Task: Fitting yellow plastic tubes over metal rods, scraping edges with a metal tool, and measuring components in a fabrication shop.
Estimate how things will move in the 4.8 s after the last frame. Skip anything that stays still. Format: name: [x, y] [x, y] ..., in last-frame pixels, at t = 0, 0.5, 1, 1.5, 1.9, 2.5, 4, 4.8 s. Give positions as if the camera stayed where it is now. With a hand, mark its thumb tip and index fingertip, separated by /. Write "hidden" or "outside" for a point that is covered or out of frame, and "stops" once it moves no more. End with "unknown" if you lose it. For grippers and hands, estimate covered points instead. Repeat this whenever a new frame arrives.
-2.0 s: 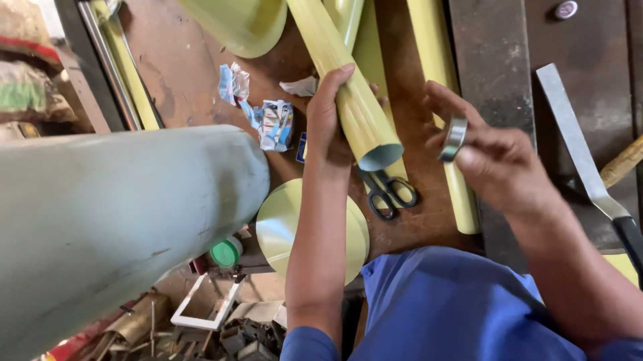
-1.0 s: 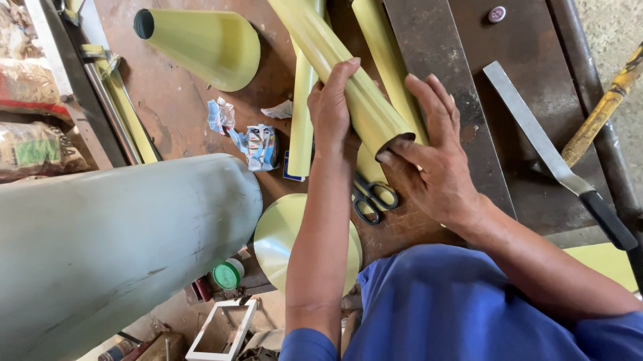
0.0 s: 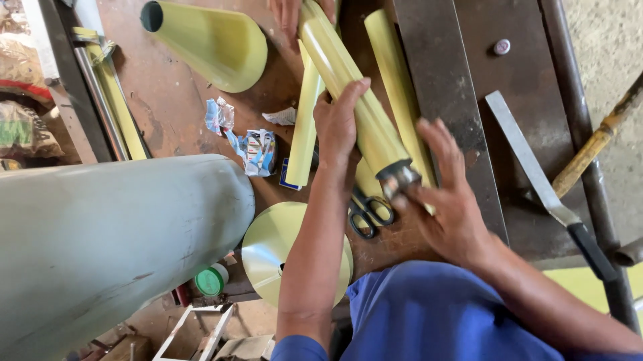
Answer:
yellow rolled sheet tube: [350, 88] [347, 136] [364, 126] [273, 175] [272, 183] [281, 185] [297, 149] [316, 177]
steel ring bearing: [399, 180] [479, 146] [409, 151] [369, 203] [355, 203] hidden [397, 79] [377, 75]
left hand: [363, 84]/[359, 86] [354, 217]/[338, 178] [311, 227]/[298, 178] [253, 175]/[241, 157] [246, 174]/[230, 159] [252, 174]/[237, 159] [309, 210]/[288, 169] [330, 220]/[312, 188]
right hand: [396, 204]/[397, 192] [472, 165]/[463, 151] [419, 174]/[406, 160] [381, 242]/[371, 227] [355, 224]/[350, 219] [375, 218]/[346, 211] [387, 106]/[387, 75] [351, 93]/[357, 70]

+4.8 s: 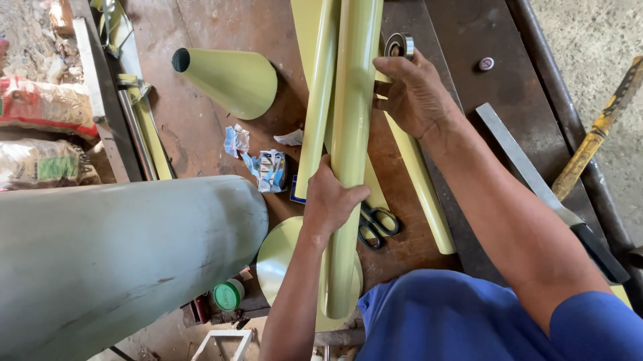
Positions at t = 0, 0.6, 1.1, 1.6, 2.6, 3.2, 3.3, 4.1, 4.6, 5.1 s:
yellow rolled sheet tube: [351, 145] [350, 141] [308, 114] [304, 86] [284, 99] [271, 113] stops
steel ring bearing: [399, 48] [406, 56] [464, 96] [460, 118] hidden hidden hidden hidden hidden hidden
yellow rolled sheet tube: [320, 98] [320, 98] [320, 98] [320, 98] [320, 98] [320, 98] [320, 98] [320, 98] [320, 98] [302, 154]
left hand: [365, 189]/[345, 166] [364, 194]/[345, 168] [330, 120]/[303, 121] [324, 90]/[301, 79] [278, 157]/[263, 152] [296, 225]/[288, 227] [299, 224]/[290, 226] [298, 181]/[275, 190] [296, 179]/[274, 183] [343, 176]/[328, 171]
right hand: [377, 64]/[380, 49] [381, 75]/[386, 56] [451, 102]/[456, 104] [444, 123]/[459, 121] [447, 125]/[473, 104] [444, 158]/[476, 135] [442, 158]/[474, 135] [460, 161]/[492, 135] [464, 161]/[492, 136] [458, 163]/[488, 138]

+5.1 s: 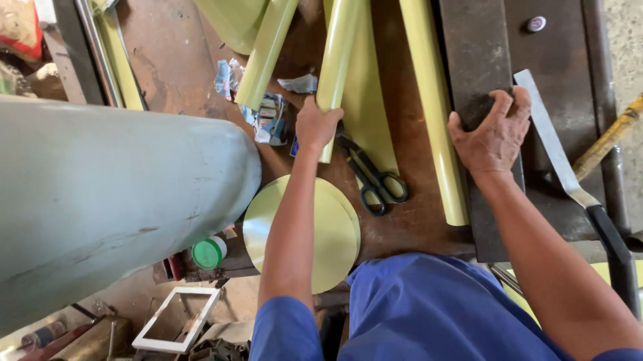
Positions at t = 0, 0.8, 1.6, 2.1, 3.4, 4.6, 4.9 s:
yellow rolled sheet tube: [336, 65] [367, 236] outside outside outside outside outside
long dark steel pipe: [594, 242] [594, 242] outside outside [616, 314] outside outside
left hand: [338, 114]/[322, 104] outside/[471, 319] outside outside outside outside outside
right hand: [458, 119]/[496, 97] [431, 317]/[420, 255] outside outside [633, 324]/[641, 307] outside outside

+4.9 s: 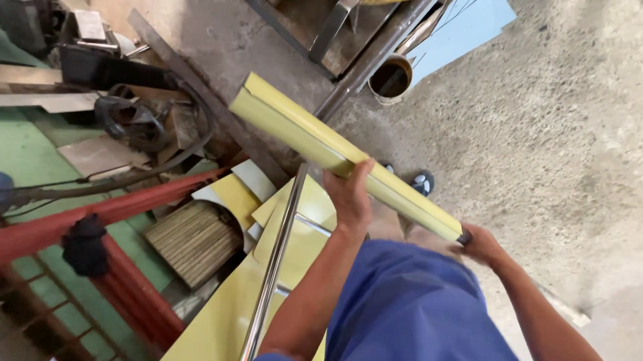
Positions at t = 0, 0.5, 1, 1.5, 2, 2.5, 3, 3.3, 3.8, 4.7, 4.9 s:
yellow rolled sheet tube: [347, 160] [370, 170] [410, 153] [397, 145] [386, 140] stops
long dark steel pipe: [372, 176] [372, 172] [384, 134] [374, 129] [329, 93] stops
left hand: [365, 158]/[355, 153] [399, 174]/[385, 164] [431, 158]/[419, 148] [414, 144]/[405, 138] [403, 138]/[400, 136] [365, 108]/[356, 114] [373, 94]/[356, 110] [369, 100]/[353, 115] [369, 102]/[353, 119] stops
right hand: [451, 248]/[456, 234] [455, 235]/[458, 227] [489, 233]/[490, 218] [484, 217]/[485, 204] [462, 210]/[475, 177] [416, 178]/[418, 163] [407, 165]/[414, 157] [410, 137]/[409, 149] [412, 134]/[415, 147] stops

